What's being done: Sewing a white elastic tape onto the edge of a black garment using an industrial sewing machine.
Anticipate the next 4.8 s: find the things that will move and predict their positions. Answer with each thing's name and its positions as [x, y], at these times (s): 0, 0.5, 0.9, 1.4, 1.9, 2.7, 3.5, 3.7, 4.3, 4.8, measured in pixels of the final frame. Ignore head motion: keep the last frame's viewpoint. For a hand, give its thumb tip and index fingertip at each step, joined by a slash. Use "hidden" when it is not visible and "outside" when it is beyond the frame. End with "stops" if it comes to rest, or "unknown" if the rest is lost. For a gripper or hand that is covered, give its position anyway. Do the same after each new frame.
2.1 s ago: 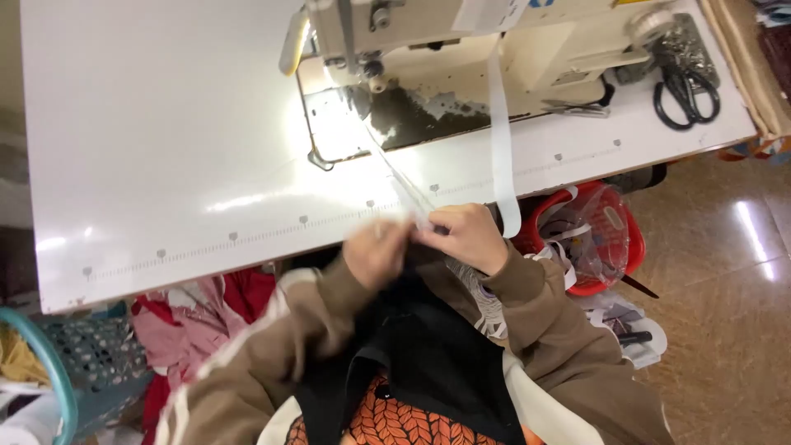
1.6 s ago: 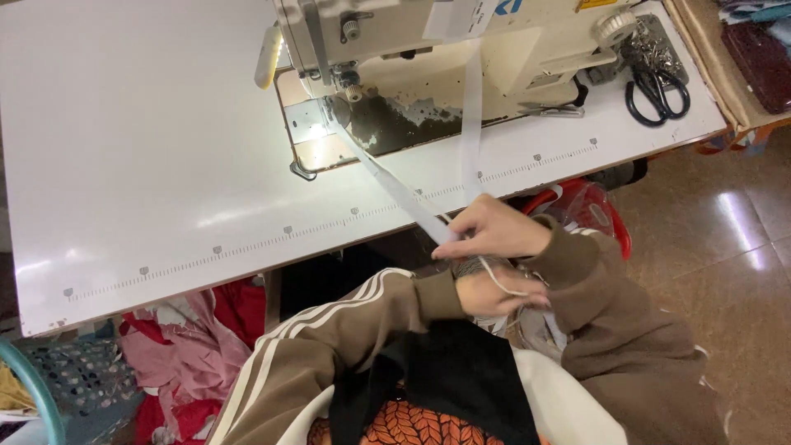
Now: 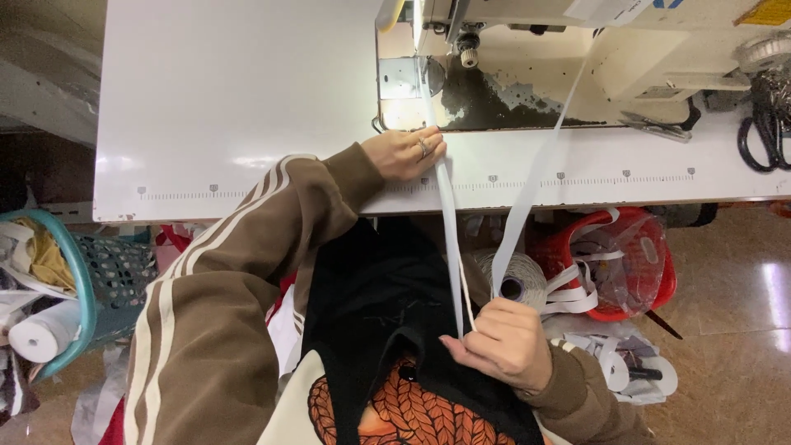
white fabric tape: [450, 232] [473, 240] [451, 236] [448, 229] [460, 232] [449, 230] [450, 236] [447, 232] [454, 237] [447, 231]
white cord: [466, 290] [497, 272] [467, 298] [463, 289] [483, 286] [459, 286] [462, 292] [457, 295] [474, 275] [461, 278]
left hand: [444, 154]/[444, 146] [439, 141]/[445, 138] [445, 156]/[448, 146] [432, 144]/[446, 138] [425, 143]/[445, 131] [440, 155]/[452, 147] [432, 164]/[451, 161] [440, 155]/[452, 149] [418, 133]/[443, 127] [436, 146]/[449, 141]
right hand: [440, 334]/[484, 352] [483, 343]/[502, 352] [441, 341]/[488, 358] [440, 334]/[484, 347] [460, 344]/[495, 352] [433, 335]/[484, 347] [436, 338]/[486, 351] [429, 341]/[477, 354] [449, 338]/[491, 349] [433, 334]/[477, 344]

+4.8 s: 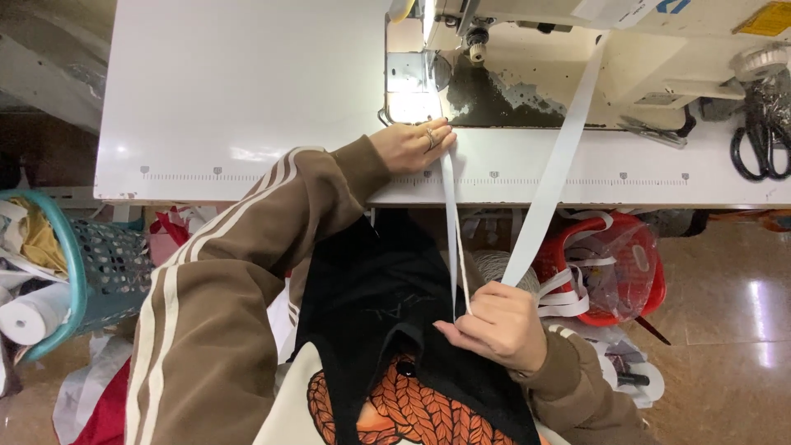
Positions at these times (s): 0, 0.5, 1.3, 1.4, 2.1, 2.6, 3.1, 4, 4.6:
white cord: [463, 269] [471, 268] [462, 276] [465, 283] [458, 279] [478, 280] [461, 282] [468, 279] [488, 277]
left hand: [442, 141]/[455, 136] [430, 135]/[453, 132] [441, 151]/[458, 146] [436, 141]/[454, 139] [429, 128]/[456, 116] [427, 132]/[455, 127] [443, 150]/[461, 144] [424, 125]/[452, 118] [429, 133]/[451, 131]
right hand: [435, 321]/[478, 332] [442, 316]/[479, 330] [436, 333]/[481, 344] [439, 339]/[483, 349] [432, 332]/[474, 344] [454, 339]/[494, 348] [433, 335]/[478, 345] [444, 336]/[485, 346] [465, 344]/[505, 348]

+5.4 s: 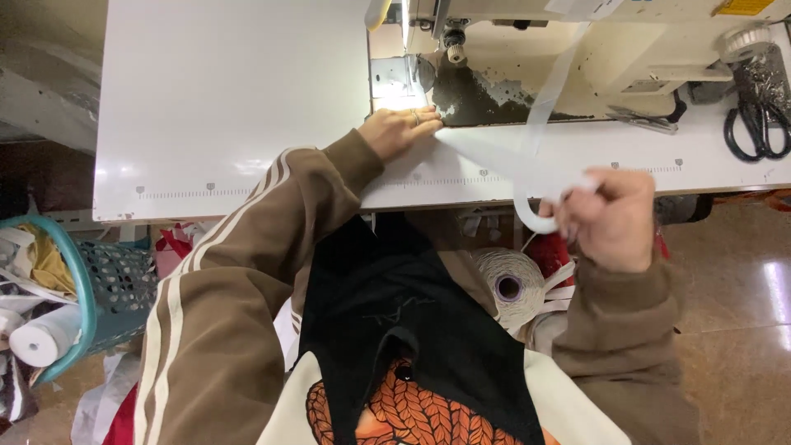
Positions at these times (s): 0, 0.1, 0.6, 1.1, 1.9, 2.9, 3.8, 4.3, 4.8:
white fabric tape: [513, 166] [527, 135] [448, 215] [464, 201] [473, 229] [449, 225] [475, 237] [441, 226] [465, 240]
white cord: [529, 241] [553, 218] [459, 221] [477, 197] [505, 267] [464, 286] [510, 256] [448, 293] [488, 262]
left hand: [427, 129]/[437, 125] [426, 113]/[434, 112] [431, 144]/[443, 135] [459, 239]/[457, 233] [456, 223]/[458, 206] [433, 140]/[444, 136] [415, 124]/[439, 121] [438, 167]/[448, 161] [419, 140]/[438, 133]
right hand: [565, 192]/[572, 217] [568, 148]/[580, 171] [440, 263]/[476, 273] [464, 225]/[497, 241] [502, 340]/[531, 351] [441, 343]/[486, 348] [499, 339]/[537, 339] [422, 342]/[468, 351] [479, 343]/[504, 344]

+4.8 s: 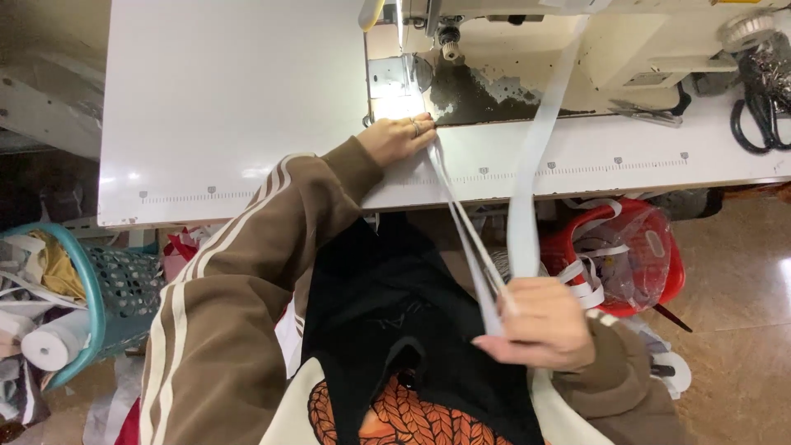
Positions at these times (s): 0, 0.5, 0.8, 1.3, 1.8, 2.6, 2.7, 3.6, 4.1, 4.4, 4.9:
white fabric tape: [463, 241] [437, 221] [445, 230] [449, 223] stops
white cord: [487, 262] [450, 288] [467, 273] [465, 250] [470, 261] [457, 268] [455, 271] [455, 273] [458, 279] [456, 273] [461, 253]
left hand: [418, 142]/[435, 134] [432, 163]/[443, 155] [424, 140]/[437, 126] [430, 147]/[442, 140] [419, 132]/[433, 119] [424, 144]/[436, 132] [430, 156]/[446, 146] [428, 159]/[445, 152] [428, 158]/[444, 151] [426, 145]/[440, 134] [426, 143]/[442, 132]
right hand: [475, 345]/[501, 345] [426, 347]/[472, 352] [441, 329]/[489, 336] [447, 302]/[480, 311] [454, 315]/[486, 326] [436, 315]/[466, 324] [435, 316]/[464, 324] [429, 325]/[470, 332] [430, 329]/[469, 335] [430, 325]/[473, 332] [442, 300]/[469, 313]

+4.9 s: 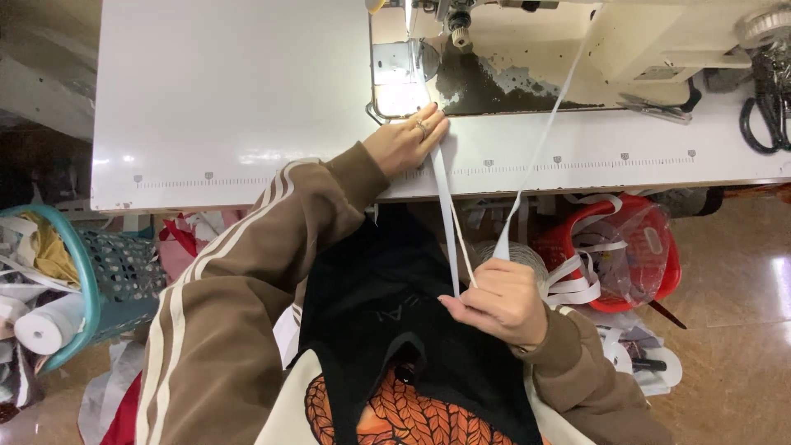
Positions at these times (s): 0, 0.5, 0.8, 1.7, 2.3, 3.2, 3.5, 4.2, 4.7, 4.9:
white fabric tape: [446, 216] [451, 213] [442, 211] [473, 181] [440, 211] [442, 213] [441, 209] [443, 216] [438, 205] [442, 210]
white cord: [463, 247] [470, 246] [452, 261] [512, 191] [449, 260] [458, 256] [450, 263] [455, 256] [450, 255] [457, 254]
left hand: [430, 134]/[447, 122] [435, 148]/[451, 141] [429, 128]/[444, 122] [412, 104]/[438, 97] [432, 154]/[451, 143] [431, 126]/[444, 117] [431, 157]/[453, 143] [437, 152]/[452, 143] [426, 111]/[444, 101] [431, 155]/[453, 144]
right hand: [445, 295]/[471, 309] [449, 286]/[480, 300] [432, 300]/[465, 307] [499, 240]/[515, 252] [429, 298]/[459, 309] [435, 300]/[467, 315] [429, 309]/[460, 319] [434, 295]/[463, 305] [431, 299]/[461, 309] [438, 291]/[467, 301]

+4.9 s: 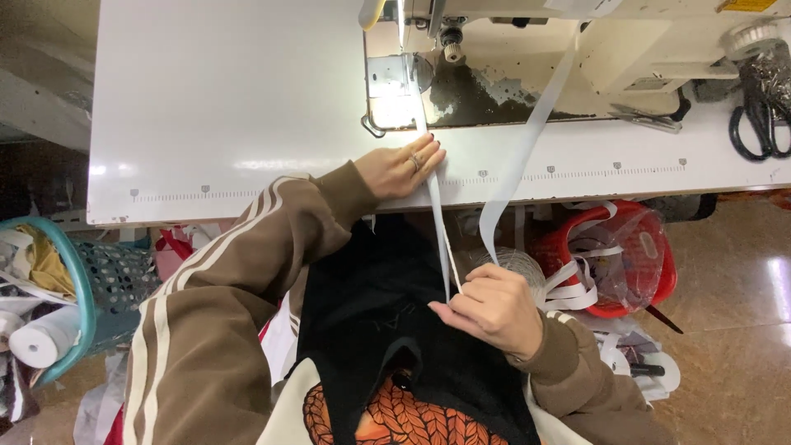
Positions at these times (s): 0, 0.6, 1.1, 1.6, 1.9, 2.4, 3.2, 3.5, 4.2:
white fabric tape: [438, 220] [512, 133] [442, 215] [449, 227] [440, 220] [444, 218] [440, 227] [440, 226] [432, 225]
white cord: [452, 263] [556, 232] [450, 274] [468, 264] [454, 269] [463, 255] [453, 265] [454, 271] [446, 278]
left hand: [426, 165]/[447, 154] [410, 106]/[436, 108] [440, 163]/[450, 152] [421, 132]/[436, 121] [428, 164]/[443, 153] [417, 125]/[433, 111] [426, 169]/[445, 155] [423, 156]/[443, 147] [410, 136]/[436, 127]
right hand: [434, 301]/[463, 311] [536, 142]/[549, 163] [423, 326]/[466, 340] [448, 306]/[480, 323] [432, 321]/[463, 334] [444, 300]/[472, 316] [427, 317]/[472, 329] [426, 323]/[472, 333] [419, 327]/[462, 337]

